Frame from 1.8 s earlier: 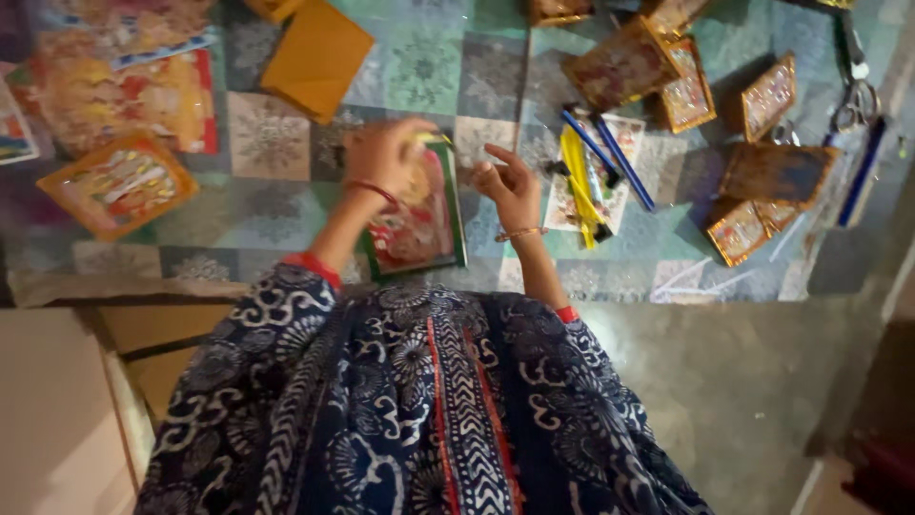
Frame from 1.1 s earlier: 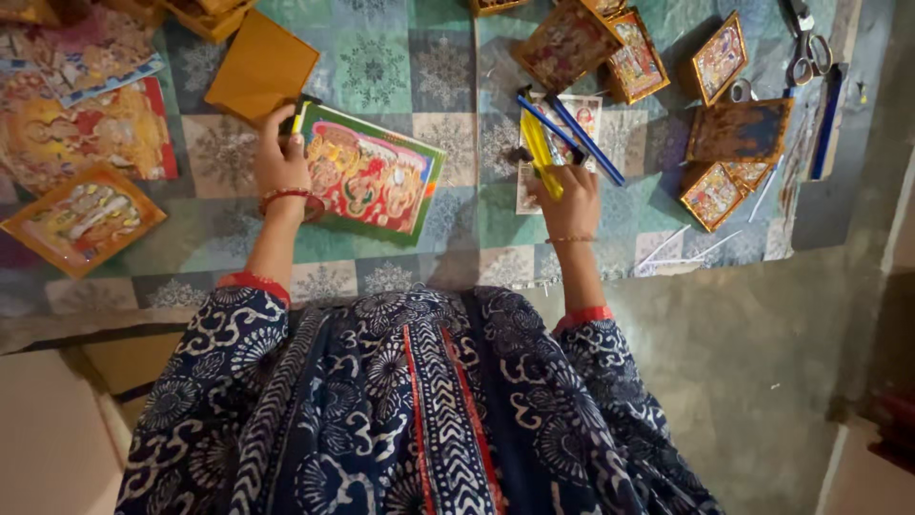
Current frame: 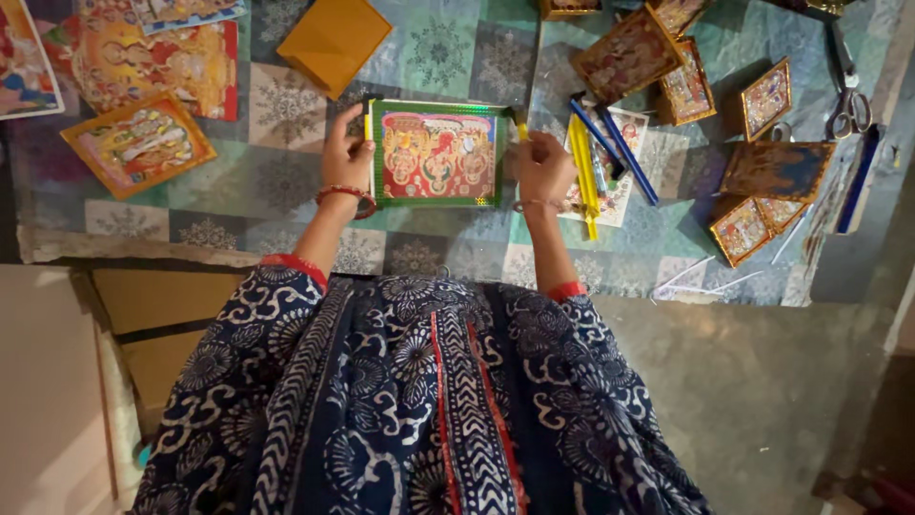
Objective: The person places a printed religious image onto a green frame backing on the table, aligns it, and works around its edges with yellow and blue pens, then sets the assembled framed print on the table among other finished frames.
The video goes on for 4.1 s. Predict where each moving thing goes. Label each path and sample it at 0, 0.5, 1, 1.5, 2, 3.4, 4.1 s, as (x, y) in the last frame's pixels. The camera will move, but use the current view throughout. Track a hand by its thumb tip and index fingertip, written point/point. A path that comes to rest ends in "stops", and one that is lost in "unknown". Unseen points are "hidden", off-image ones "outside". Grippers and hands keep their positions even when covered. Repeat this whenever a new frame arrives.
yellow frame strip with black corners: (522, 150) (525, 148) (517, 151) (515, 152) (508, 140) (504, 124) (490, 119)
left hand: (374, 138)/(359, 101) (388, 149)/(365, 102) (382, 157)/(359, 113) (383, 143)/(360, 93) (375, 131)/(353, 81) (393, 180)/(344, 137) (421, 142)/(413, 104)
right hand: (527, 136)/(532, 125) (521, 136)/(531, 122) (514, 144)/(519, 126) (516, 153)/(519, 133) (513, 166)/(513, 144) (499, 182)/(524, 159) (497, 182)/(507, 162)

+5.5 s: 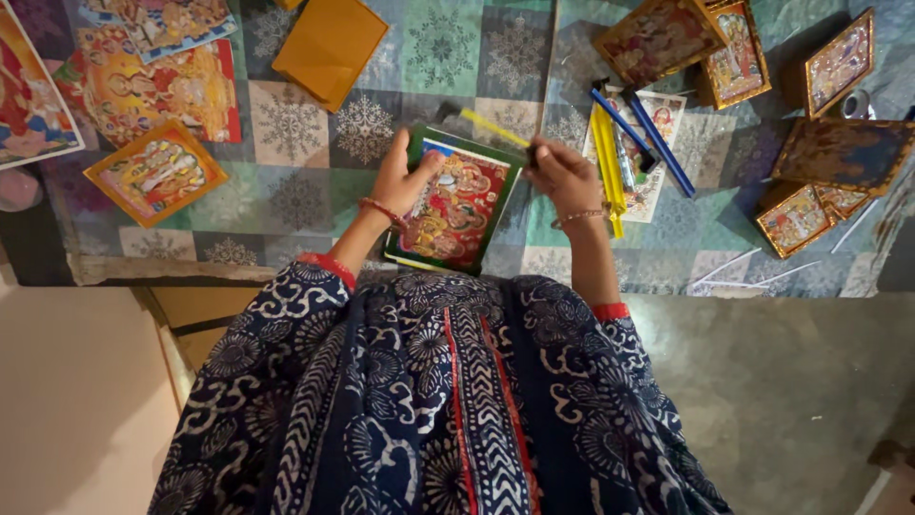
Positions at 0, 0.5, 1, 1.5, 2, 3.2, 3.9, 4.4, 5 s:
green-bordered religious print: (453, 202) (458, 210) (459, 214) (464, 217) (462, 216) (461, 222) (465, 221) stops
yellow frame strip with black corners: (490, 127) (480, 147) (481, 154) (485, 157) (490, 159) (481, 165) (483, 164) (487, 156) (491, 159)
left hand: (440, 155)/(426, 138) (443, 167)/(433, 127) (440, 154)/(432, 143) (448, 161)/(441, 141) (448, 167)/(445, 152) (458, 178)/(444, 143) (461, 174)/(438, 130) (451, 169)/(442, 151) (442, 158)/(439, 148)
right hand: (545, 153)/(539, 142) (537, 153)/(526, 147) (543, 168)/(535, 154) (545, 170)/(539, 158) (556, 169)/(546, 162) (536, 201)/(538, 181) (476, 165)/(474, 146) (476, 148)/(472, 131) (475, 153)/(469, 138)

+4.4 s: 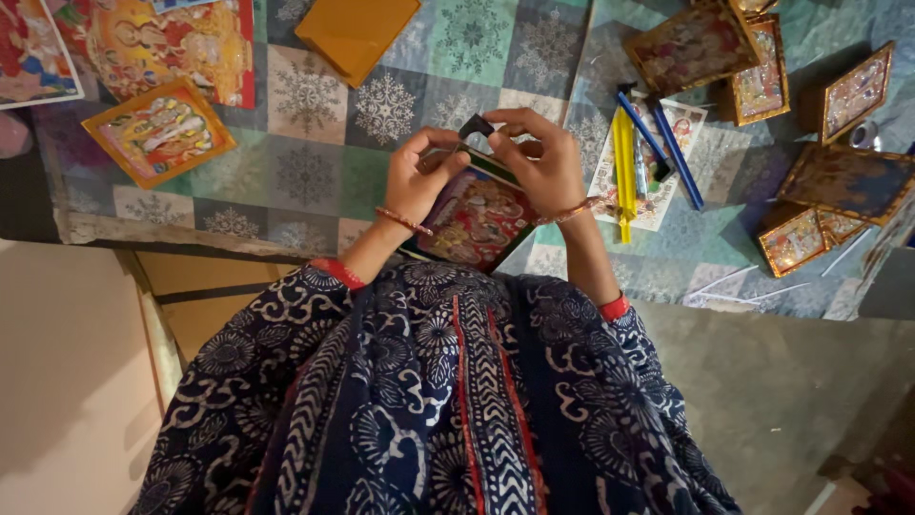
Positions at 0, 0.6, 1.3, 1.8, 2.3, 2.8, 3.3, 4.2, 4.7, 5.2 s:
green-bordered religious print: (475, 210) (479, 209) (482, 206) (482, 211) (480, 168) (478, 130) (477, 125) (474, 120) (478, 119) (482, 106)
yellow frame strip with black corners: (503, 149) (505, 153) hidden hidden (498, 101) (474, 52) (470, 47) (450, 51) (453, 48) (413, 81)
left hand: (464, 158)/(455, 139) (455, 147)/(452, 136) (467, 147)/(462, 134) (472, 154)/(464, 129) (452, 107)/(437, 69) (434, 93)/(403, 41) (442, 139)/(396, 107) (464, 180)/(448, 156) (426, 72)/(426, 11) (405, 108)/(387, 56)
right hand: (494, 140)/(491, 122) (491, 145)/(486, 129) (481, 123)/(476, 112) (483, 132)/(479, 116) (565, 107)/(569, 85) (507, 205)/(537, 165) (524, 200)/(540, 162) (533, 180)/(541, 148) (511, 201)/(534, 170) (569, 174)/(601, 145)

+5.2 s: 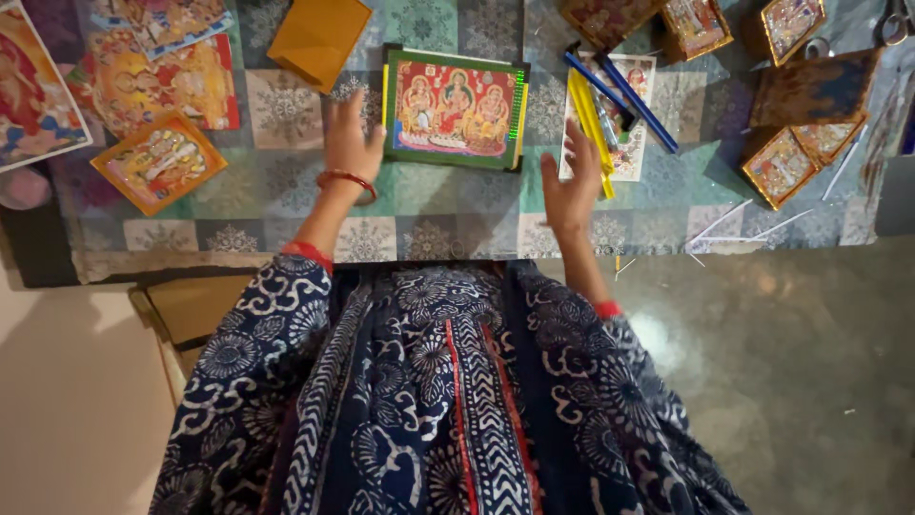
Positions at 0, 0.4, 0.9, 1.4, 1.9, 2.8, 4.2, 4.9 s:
long yellow frame strip: (590, 134) (590, 134) (590, 134) (590, 134) (590, 134) (590, 134) (584, 136) (614, 141)
left hand: (384, 125)/(359, 79) (378, 113)/(367, 74) (404, 95)/(406, 57) (415, 92)/(419, 57) (479, 107)/(491, 85) (406, 187)/(374, 133) (397, 174)/(373, 133) (418, 182)/(420, 160)
right hand: (546, 154)/(569, 118) (549, 203)/(569, 186) (573, 207)/(600, 190) (550, 194)/(570, 172) (502, 188)/(522, 144) (504, 188)/(526, 134) (580, 146)/(586, 136) (646, 122)/(629, 122)

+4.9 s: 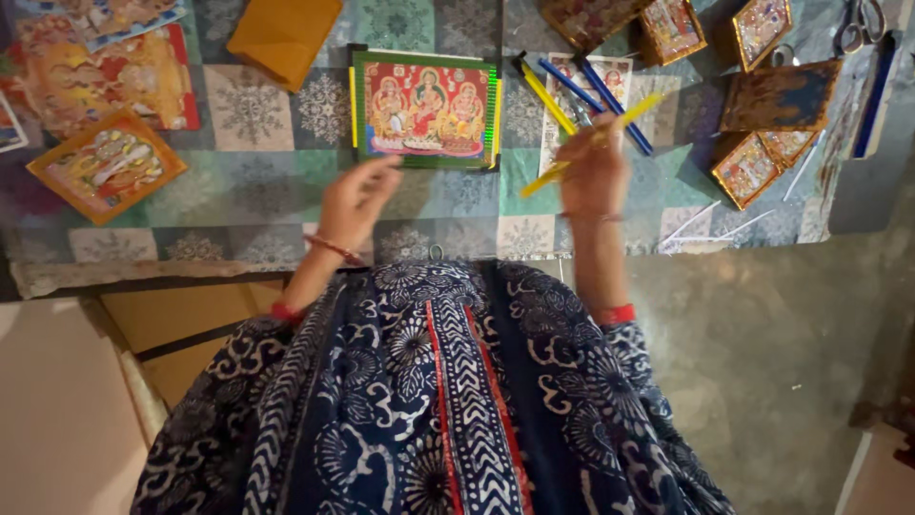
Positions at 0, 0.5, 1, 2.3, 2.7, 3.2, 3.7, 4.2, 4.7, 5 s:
green-bordered religious print: (425, 110) (425, 110) (425, 110) (425, 110) (425, 110) (425, 110) (425, 110) (422, 103) (444, 92) (446, 88)
yellow frame strip with black corners: (353, 106) (353, 106) (353, 106) (353, 106) (353, 106) (353, 106) (353, 106) (350, 105) (408, 159) (415, 166)
long yellow frame strip: (590, 145) (481, 166) (466, 164) (412, 164) (411, 187) (428, 191) (420, 192) (425, 138) (432, 111) (459, 127)
gold foil scrap: hidden (457, 170) (454, 170) (603, 203) stops
left hand: (393, 182)/(394, 159) (428, 183)/(430, 175) (430, 169)/(432, 160) (343, 188)/(349, 173) (371, 202)/(376, 183) (359, 180)/(352, 148) (399, 198)/(402, 189) (386, 159)/(379, 152) (381, 144)/(376, 140) (423, 167)/(416, 156)
right hand: (620, 123)/(603, 123) (507, 144)/(522, 131) (472, 167)/(471, 158) (628, 175)/(637, 163) (456, 183)/(448, 149) (456, 195)/(455, 183) (454, 195)/(452, 181) (498, 147)/(499, 135) (506, 125)/(515, 113) (485, 134)/(483, 120)

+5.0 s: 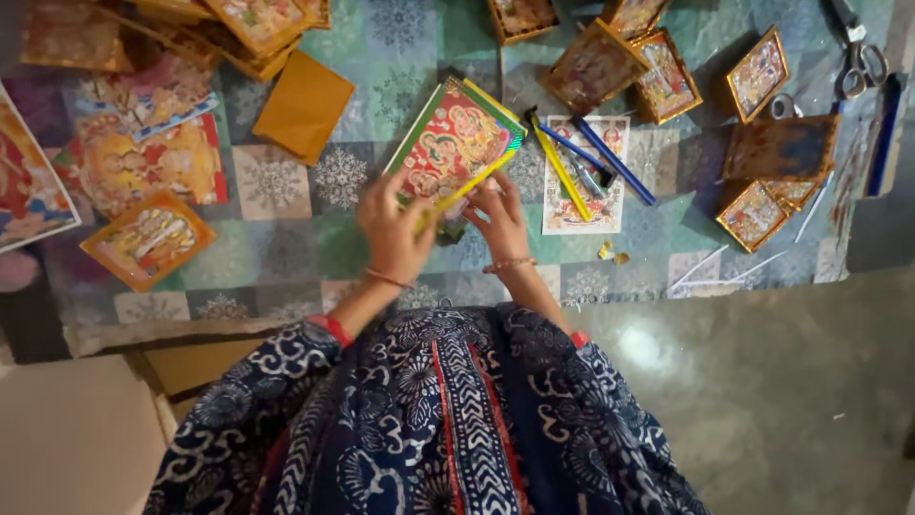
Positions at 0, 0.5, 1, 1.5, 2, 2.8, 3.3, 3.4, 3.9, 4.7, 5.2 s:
green-bordered religious print: (453, 152) (456, 163) (440, 231) (442, 237) (443, 238) (446, 237) (445, 237) (446, 238) (447, 237) (449, 239) (456, 241)
yellow frame strip with black corners: (427, 221) (437, 233) (474, 281) (479, 291) (480, 292) (480, 292) stops
long yellow frame strip: (466, 187) (523, 170) (489, 188) (489, 191) (489, 197) (481, 200) (482, 202) (481, 201) (482, 200) (483, 204) (493, 215)
left hand: (435, 218)/(428, 209) (434, 199)/(386, 151) (421, 170)/(414, 145) (439, 156)/(433, 157) (439, 150)/(435, 154) (443, 148)/(437, 151) (445, 149)/(439, 154) (445, 151)/(441, 156) (447, 155)/(449, 141) (450, 161)/(459, 150) (462, 170)/(470, 151)
right hand: (493, 184)/(492, 170) (511, 172)/(512, 165) (465, 200)/(474, 185) (464, 203)/(476, 196) (486, 190)/(483, 180) (481, 193)/(481, 184) (478, 195)/(479, 187) (478, 194)/(479, 186) (479, 191)/(479, 182) (481, 194)/(480, 185) (487, 192)/(482, 186)

